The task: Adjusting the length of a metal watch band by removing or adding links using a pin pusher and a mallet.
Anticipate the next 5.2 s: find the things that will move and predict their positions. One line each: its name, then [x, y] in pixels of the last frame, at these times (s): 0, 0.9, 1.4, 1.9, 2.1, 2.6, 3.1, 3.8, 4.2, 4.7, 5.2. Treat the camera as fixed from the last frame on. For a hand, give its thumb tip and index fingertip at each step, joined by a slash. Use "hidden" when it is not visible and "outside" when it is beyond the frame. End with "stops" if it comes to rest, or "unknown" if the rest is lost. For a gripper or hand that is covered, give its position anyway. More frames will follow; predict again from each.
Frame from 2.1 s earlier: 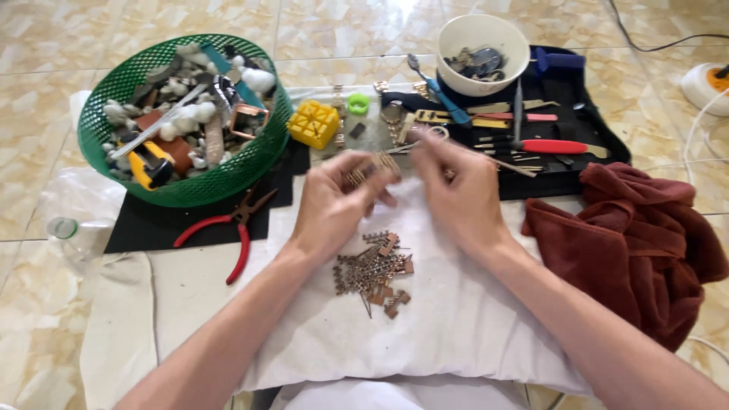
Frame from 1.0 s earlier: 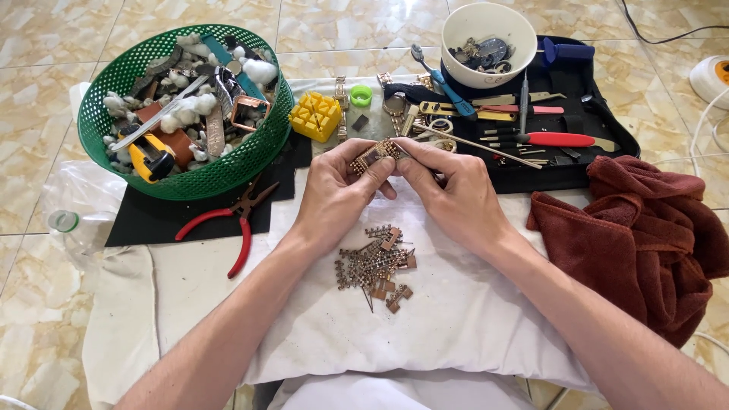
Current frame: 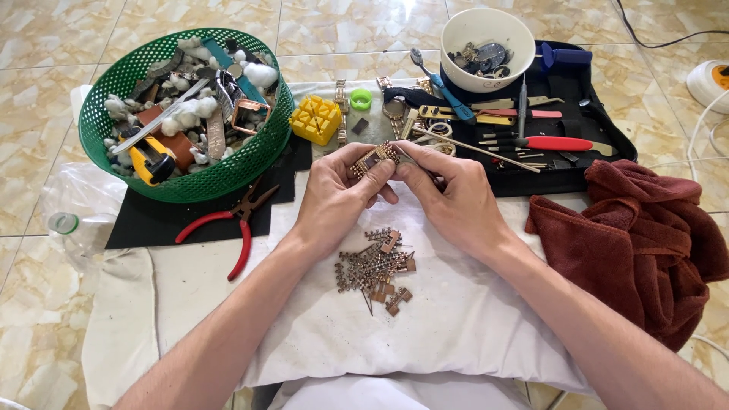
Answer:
left hand: [388, 163]/[391, 153] [383, 157]/[383, 145] [389, 165]/[385, 147] [390, 167]/[386, 148] [390, 168]/[386, 148] [391, 167]/[387, 149] [390, 166]/[387, 148] [390, 168]/[388, 147] [391, 168]/[388, 147] [386, 163]/[386, 146] [385, 158]/[380, 139]

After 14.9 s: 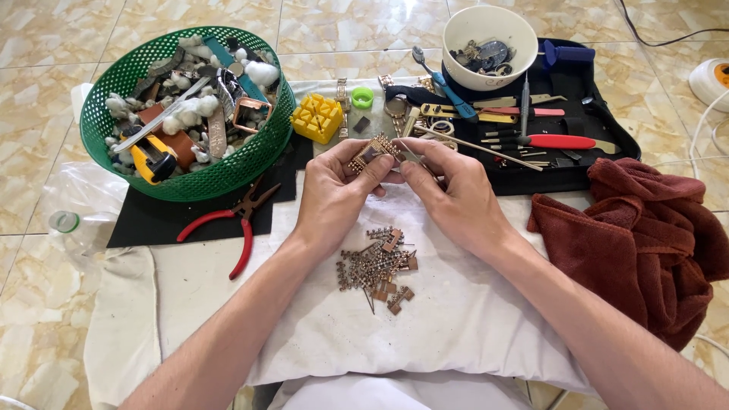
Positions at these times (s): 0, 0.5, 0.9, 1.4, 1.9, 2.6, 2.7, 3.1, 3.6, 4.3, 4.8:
left hand: [387, 160]/[385, 146] [387, 156]/[386, 143] [389, 158]/[387, 144] [388, 159]/[386, 145] [389, 160]/[391, 147] [394, 160]/[400, 149] [395, 161]/[400, 147] [392, 159]/[396, 145] stops

